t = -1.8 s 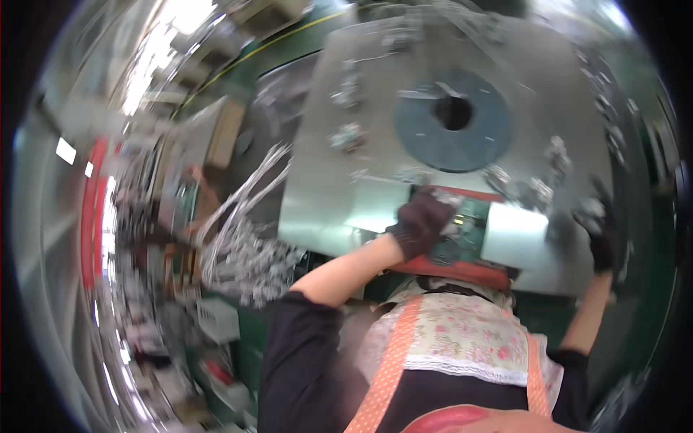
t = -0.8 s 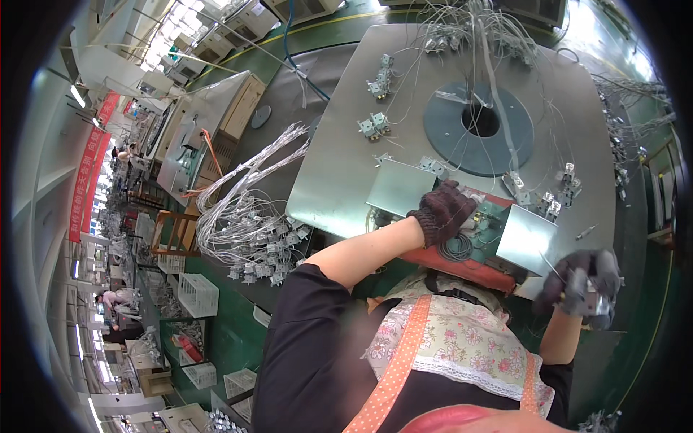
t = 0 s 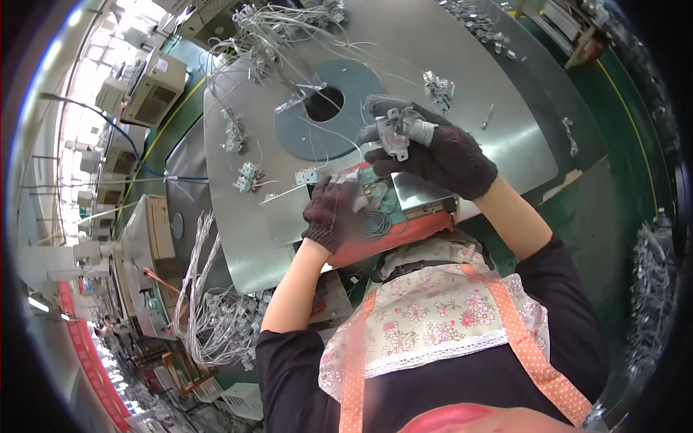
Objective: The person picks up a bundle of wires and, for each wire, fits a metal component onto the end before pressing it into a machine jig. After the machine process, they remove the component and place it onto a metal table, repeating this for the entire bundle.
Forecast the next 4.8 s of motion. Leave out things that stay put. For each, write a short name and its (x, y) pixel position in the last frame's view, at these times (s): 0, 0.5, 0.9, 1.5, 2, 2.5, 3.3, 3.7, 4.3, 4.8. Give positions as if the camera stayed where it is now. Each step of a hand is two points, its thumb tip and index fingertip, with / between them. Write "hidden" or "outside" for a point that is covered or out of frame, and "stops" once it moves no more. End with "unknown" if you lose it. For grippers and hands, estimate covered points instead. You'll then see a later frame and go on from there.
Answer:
metal thermostat component with thin wire: (346, 181) (349, 180) (350, 181) (348, 179) (368, 193) (336, 189) (290, 184) stops
metal thermostat component with thin wire: (394, 132) (397, 131) (395, 135) (385, 133) (488, 134) (357, 192) (358, 184) (351, 182) stops
left hand: (365, 201)/(355, 176) (370, 201)/(360, 174) (370, 201)/(362, 176) (371, 200)/(366, 173) (381, 198)/(376, 178) (310, 166)/(306, 161) (370, 206)/(370, 188) (372, 204)/(360, 178) stops
right hand: (409, 121)/(373, 107) (414, 136)/(395, 112) (423, 145)/(384, 105) (400, 157)/(375, 113) (482, 150)/(438, 130) (379, 199)/(366, 187) (364, 211)/(350, 187) (419, 151)/(415, 117) (455, 97)/(458, 75) (477, 93)/(470, 69)

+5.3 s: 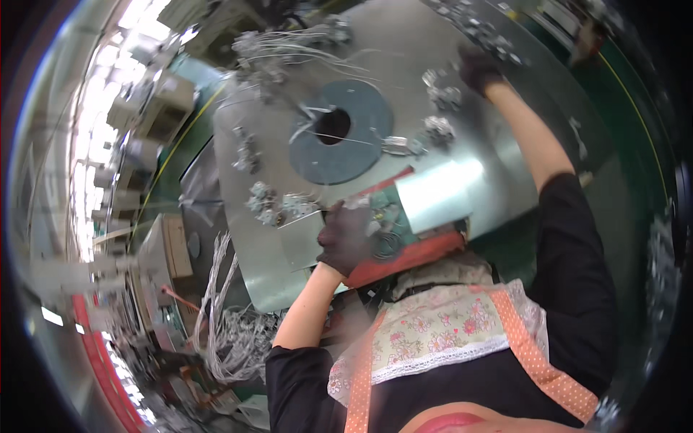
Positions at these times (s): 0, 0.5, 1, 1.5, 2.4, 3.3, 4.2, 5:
metal thermostat component with thin wire: (356, 205) (378, 195) (379, 194) (386, 191) (370, 195) (374, 195) hidden (301, 202)
metal thermostat component with thin wire: (446, 99) (486, 113) (545, 118) (537, 191) (424, 163) (432, 178) (392, 207) (384, 201)
left hand: (380, 226)/(370, 200) (396, 215)/(384, 199) (383, 213)/(382, 192) (400, 216)/(388, 196) (389, 219)/(380, 192) (392, 219)/(384, 195) (332, 184)/(327, 178) (375, 216)/(370, 199)
right hand: (457, 62)/(461, 52) (492, 123)/(480, 106) (539, 120)/(519, 103) (481, 214)/(462, 165) (446, 191)/(411, 146) (435, 198)/(409, 152) (400, 214)/(386, 203) (386, 221)/(368, 184)

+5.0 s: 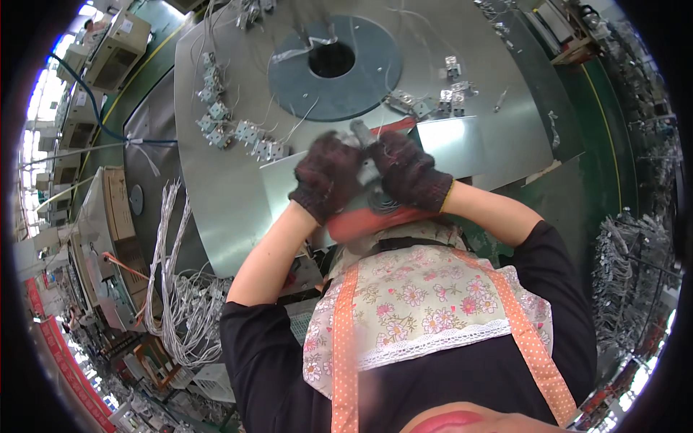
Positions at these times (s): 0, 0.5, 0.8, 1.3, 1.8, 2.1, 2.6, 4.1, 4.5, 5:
metal thermostat component with thin wire: (364, 152) (357, 150) (353, 147) (351, 148) (349, 147) (350, 146) (351, 143) (371, 145) (390, 148) (305, 131)
metal thermostat component with thin wire: hidden hidden hidden (459, 100) (520, 60) (535, 106) (553, 169) (466, 117) (486, 124) (369, 161)
left hand: (364, 166)/(359, 147) (377, 174)/(368, 143) (376, 172)/(365, 141) (373, 173)/(365, 141) (372, 173)/(363, 141) (371, 173)/(362, 141) (370, 171)/(363, 141) (383, 166)/(375, 146) (393, 146)/(381, 125) (310, 130)/(301, 122)
right hand: (376, 173)/(361, 130) (420, 132)/(412, 103) (464, 91)/(457, 69) (457, 111)/(440, 93) (531, 64)/(502, 51) (514, 124)/(510, 87) (532, 157)/(494, 113) (473, 129)/(448, 96) (488, 132)/(473, 117) (390, 168)/(377, 159)

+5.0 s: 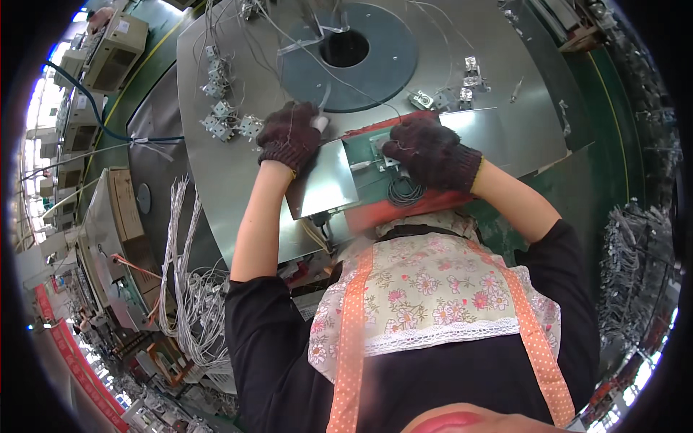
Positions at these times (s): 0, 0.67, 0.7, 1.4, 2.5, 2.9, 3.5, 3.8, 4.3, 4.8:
metal thermostat component with thin wire: (315, 123) (338, 130) (338, 130) (338, 130) hidden hidden hidden hidden hidden hidden
metal thermostat component with thin wire: (384, 152) (381, 140) (382, 139) (381, 134) (380, 131) (376, 131) (379, 133) (375, 133) (372, 135) (370, 135)
metal thermostat component with thin wire: hidden (439, 98) (439, 98) hidden (443, 62) (444, 53) (454, 60) (498, 66) (532, 108) (490, 108)
metal thermostat component with thin wire: (421, 101) (421, 101) (421, 101) (421, 101) (430, 71) (442, 77) (443, 52) (460, 71) (460, 71) hidden
left hand: (320, 122)/(310, 114) (383, 163)/(382, 144) (384, 162)/(383, 143) (386, 151)/(384, 137) (403, 156)/(387, 129) (399, 157)/(382, 132) (398, 158)/(382, 132) (397, 159)/(380, 130) (382, 160)/(376, 128) (389, 158)/(381, 132)
right hand: (405, 158)/(393, 150) (394, 171)/(382, 140) (395, 170)/(380, 133) (424, 97)/(415, 74) (435, 81)/(423, 56) (437, 74)/(435, 44) (452, 69)/(444, 50) (488, 70)/(485, 46) (530, 104)/(497, 75) (488, 83)/(432, 66)

